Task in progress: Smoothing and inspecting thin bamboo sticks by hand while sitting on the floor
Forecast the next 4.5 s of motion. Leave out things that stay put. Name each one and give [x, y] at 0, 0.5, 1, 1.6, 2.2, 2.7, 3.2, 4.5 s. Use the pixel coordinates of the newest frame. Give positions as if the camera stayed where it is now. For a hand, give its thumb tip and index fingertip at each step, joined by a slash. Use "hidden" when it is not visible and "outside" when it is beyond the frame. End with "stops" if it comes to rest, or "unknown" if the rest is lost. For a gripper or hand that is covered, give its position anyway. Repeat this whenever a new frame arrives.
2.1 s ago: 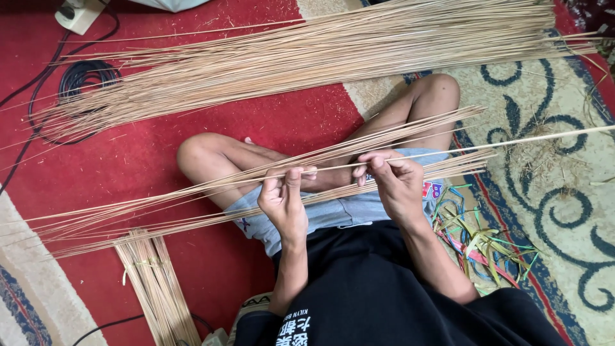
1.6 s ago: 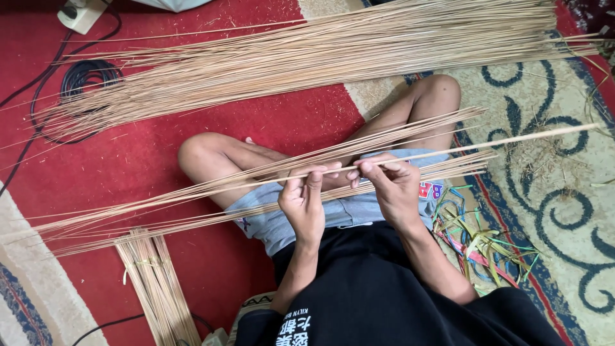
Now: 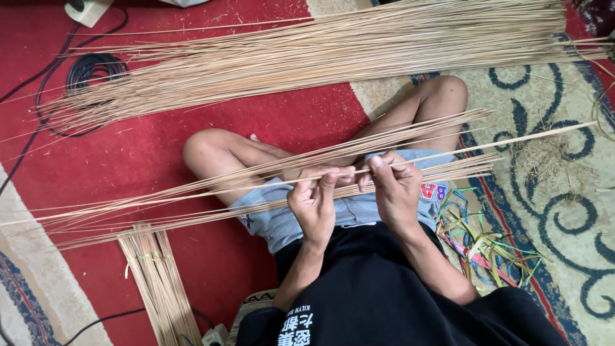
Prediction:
single thin bamboo stick: [303, 180] [314, 172] [308, 172] [304, 174] [294, 172] [281, 175] [275, 181] [265, 185]
left hand: [334, 167]/[339, 169] [319, 165]/[326, 165] [317, 164]/[327, 165] [306, 167]/[319, 169] [318, 163]/[321, 164] [315, 164]/[322, 163] [311, 167]/[318, 167] [329, 170]/[331, 170]
right hand: [374, 159]/[367, 171] [374, 160]/[365, 160] [371, 169]/[365, 165] [370, 173]/[368, 169] [374, 163]/[370, 162] [380, 164]/[376, 160] [386, 157]/[369, 164] [385, 159]/[369, 166]

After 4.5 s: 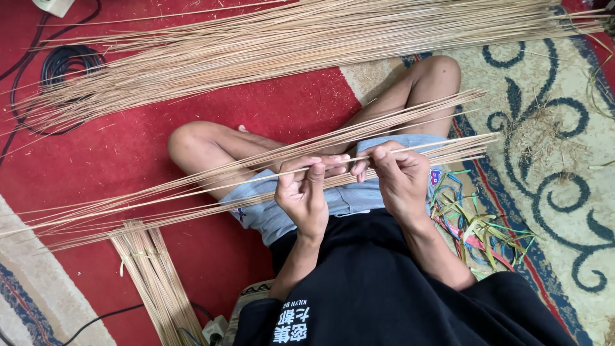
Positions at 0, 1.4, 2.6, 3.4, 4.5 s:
single thin bamboo stick: [252, 180] [249, 170] [244, 175] [233, 177] [226, 172]
left hand: [317, 161]/[319, 160] [303, 157]/[304, 153] [319, 154]/[314, 155] [348, 155]/[334, 157] [317, 152]/[313, 152]
right hand: [376, 146]/[359, 155] [373, 159]/[365, 141] [345, 170]/[344, 179] [364, 152]/[361, 152] [373, 146]/[371, 139]

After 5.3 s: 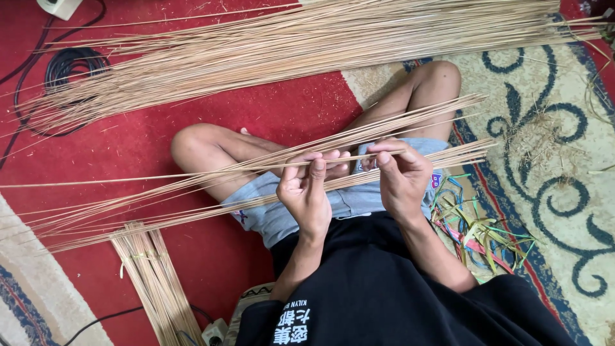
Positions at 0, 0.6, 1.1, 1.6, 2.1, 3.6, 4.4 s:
single thin bamboo stick: [209, 173] [208, 175] [204, 189] [205, 189] [209, 192] [212, 183] [220, 175]
left hand: [318, 158]/[319, 156] [304, 163]/[307, 158] [304, 167]/[310, 161] [304, 165]/[308, 158] [309, 163]/[313, 157] [307, 155]/[310, 146] [326, 155]/[326, 149]
right hand: [378, 153]/[370, 149] [379, 156]/[368, 153] [381, 152]/[377, 155] [384, 147]/[379, 140] [386, 144]/[379, 144] [331, 187]/[332, 191] [397, 131]/[390, 135]

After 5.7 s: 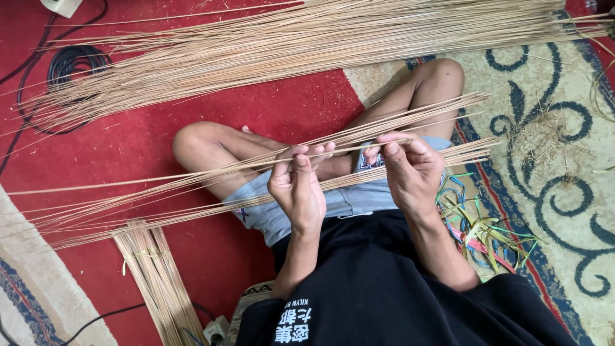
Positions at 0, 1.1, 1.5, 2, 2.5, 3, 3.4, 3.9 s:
single thin bamboo stick: [211, 171] [211, 164] [263, 148] [262, 158] hidden hidden hidden hidden
small loose bundle of bamboo sticks: [267, 160] [267, 160] [267, 160] [267, 160] [280, 161] [288, 155] [289, 159] [294, 153]
left hand: [303, 154]/[307, 146] [316, 146]/[326, 139] [214, 162]/[227, 157] [227, 161]/[239, 173] [327, 153]/[322, 150] [335, 148]/[324, 147] [351, 152]/[336, 150] [354, 152]/[338, 151]
right hand: [387, 143]/[378, 138] [386, 132]/[386, 130] [492, 100]/[489, 101] [478, 92]/[484, 92] [389, 136]/[388, 125] [543, 56]/[513, 56] [544, 65]/[467, 77] [552, 74]/[473, 62]

